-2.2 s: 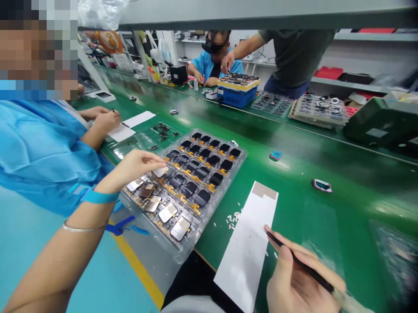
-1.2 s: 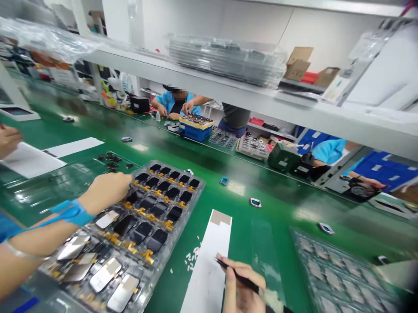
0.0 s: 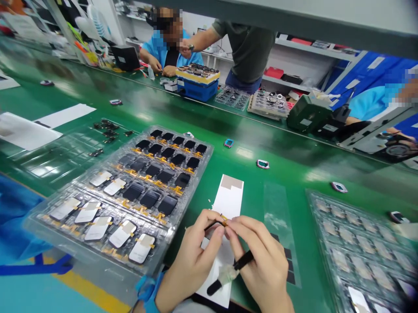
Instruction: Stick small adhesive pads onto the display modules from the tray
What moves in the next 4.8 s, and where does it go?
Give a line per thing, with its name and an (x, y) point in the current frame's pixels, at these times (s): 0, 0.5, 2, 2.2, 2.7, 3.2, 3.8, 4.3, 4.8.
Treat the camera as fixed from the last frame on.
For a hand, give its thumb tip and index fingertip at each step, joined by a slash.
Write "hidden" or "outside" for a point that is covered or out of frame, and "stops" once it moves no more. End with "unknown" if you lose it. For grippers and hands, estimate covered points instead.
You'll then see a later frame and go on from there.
black tweezers with taped handle: (236, 266) (243, 235) (251, 232) (268, 205) (256, 182) (253, 183) (280, 219) (283, 232) (280, 230)
display module with orange flex cable: (216, 223) (218, 224) (222, 226) (223, 223) (225, 216) (224, 216) (219, 213) (225, 218) (224, 217)
left hand: (222, 227)/(227, 227) (226, 224)/(228, 228) (228, 225)/(225, 228) (225, 222)/(226, 225) (226, 218)/(231, 218) (226, 218)/(230, 219) (222, 207)/(221, 207) (232, 217)/(229, 217) (234, 216)/(227, 216)
right hand: (235, 232)/(228, 227) (238, 217)/(238, 224) (231, 223)/(233, 233) (258, 197)/(245, 206) (241, 178)/(245, 182) (239, 180)/(243, 182) (261, 208)/(268, 212) (263, 221)/(270, 224) (261, 220)/(267, 223)

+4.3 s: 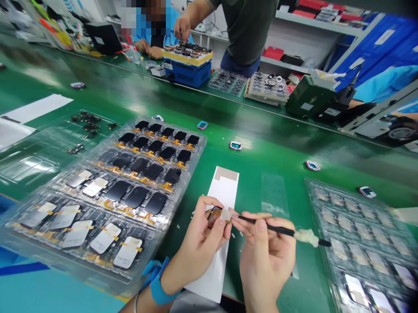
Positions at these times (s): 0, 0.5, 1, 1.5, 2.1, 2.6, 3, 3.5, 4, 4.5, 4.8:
black tweezers with taped handle: (281, 230) (278, 228) (277, 233) (278, 234) (279, 237) (278, 240) (268, 238) stops
display module with orange flex cable: (217, 216) (216, 215) (219, 217) (220, 217) (208, 216) (146, 302) (86, 148) (103, 156) stops
left hand: (225, 215)/(222, 214) (226, 215)/(220, 213) (215, 212)/(221, 211) (215, 210)/(221, 212) (218, 209)/(211, 214) (153, 299)/(166, 303) (105, 146)/(99, 147) (109, 172)/(111, 175) (98, 162)/(113, 158) (95, 157)/(110, 149) (125, 196)/(123, 192)
right hand: (259, 218)/(267, 222) (256, 217)/(263, 221) (252, 220)/(260, 226) (251, 220)/(260, 226) (259, 226)/(263, 230) (254, 227)/(265, 230) (246, 224)/(261, 227) (244, 223)/(259, 226) (244, 224)/(259, 226) stops

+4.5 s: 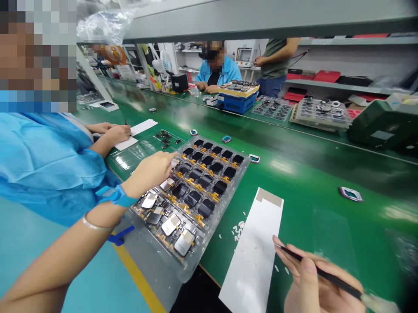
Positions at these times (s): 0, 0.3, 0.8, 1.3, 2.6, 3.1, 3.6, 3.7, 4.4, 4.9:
black tweezers with taped handle: (330, 278) (327, 276) (333, 279) (326, 308) (296, 255) (323, 262) (326, 266) (323, 270) (316, 272) (304, 235)
display module with orange flex cable: (180, 190) (180, 191) (208, 214) (254, 252) (254, 241) (261, 248) (260, 249) (261, 250) (262, 248) (262, 242)
left hand: (173, 163)/(179, 159) (186, 196)/(185, 192) (176, 186)/(190, 177) (258, 253)/(263, 254) (265, 237)/(261, 239) (269, 249)/(265, 249) (270, 250)/(266, 251) (268, 249)/(265, 252) (269, 245)/(266, 250) (264, 239)/(264, 243)
right hand: (300, 256)/(315, 264) (300, 256)/(317, 263) (300, 256)/(316, 263) (291, 266)/(294, 259) (275, 240)/(272, 239) (276, 245)/(276, 256) (274, 250)/(275, 261) (273, 250)/(273, 259) (276, 248)/(273, 253) (284, 231)/(291, 244)

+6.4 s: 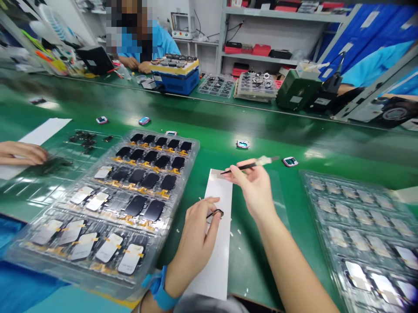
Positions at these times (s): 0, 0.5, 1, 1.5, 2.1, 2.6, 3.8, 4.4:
black tweezers with taped handle: (248, 166) (274, 224) (271, 224) (272, 224) (270, 228) (272, 227) (250, 260) (230, 253)
display module with orange flex cable: (216, 214) (219, 217) (219, 218) (219, 219) (189, 249) (100, 209) (113, 207) (113, 207)
display module with orange flex cable: (136, 205) (136, 205) (136, 205) (136, 205) (136, 205) (136, 205) (218, 221) (216, 224)
left hand: (217, 213)/(219, 215) (213, 206)/(219, 212) (214, 210)/(221, 214) (215, 210)/(220, 216) (186, 238)/(189, 244) (118, 200)/(114, 204) (224, 219)/(224, 220) (223, 221)/(227, 224)
right hand: (230, 166)/(240, 166) (251, 214)/(258, 219) (249, 216)/(257, 220) (250, 215)/(256, 220) (251, 220)/(265, 224) (250, 219)/(261, 224) (235, 224)/(230, 221) (232, 220)/(224, 220)

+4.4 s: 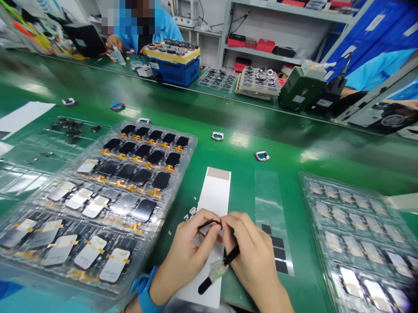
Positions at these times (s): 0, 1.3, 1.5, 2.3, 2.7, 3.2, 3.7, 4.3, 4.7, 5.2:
black tweezers with taped handle: (225, 262) (254, 224) (254, 223) (251, 218) (255, 177) stops
display module with orange flex cable: (210, 226) (211, 229) (210, 228) (212, 228) (217, 217) stops
left hand: (218, 225)/(222, 228) (218, 230)/(219, 229) (215, 228)/(216, 229) (214, 222)/(214, 224) (217, 218)/(223, 211) stops
right hand: (229, 225)/(220, 224) (217, 229)/(220, 232) (218, 223)/(219, 233) (228, 211)/(225, 217) (239, 171)/(241, 176) stops

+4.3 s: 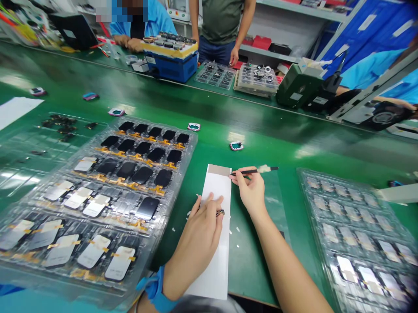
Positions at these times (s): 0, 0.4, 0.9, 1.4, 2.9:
black tweezers with taped handle: (253, 171) (255, 172) (255, 172) (255, 172) (334, 258)
display module with orange flex cable: (219, 213) (219, 213) (219, 212) (219, 212) (260, 234)
left hand: (219, 215)/(225, 205) (219, 215)/(225, 206) (220, 215)/(226, 208) (219, 214)/(225, 207) (258, 222)/(260, 225)
right hand: (236, 168)/(240, 171) (238, 167)/(242, 170) (238, 168)/(240, 171) (239, 169)/(242, 171) (298, 241)/(310, 247)

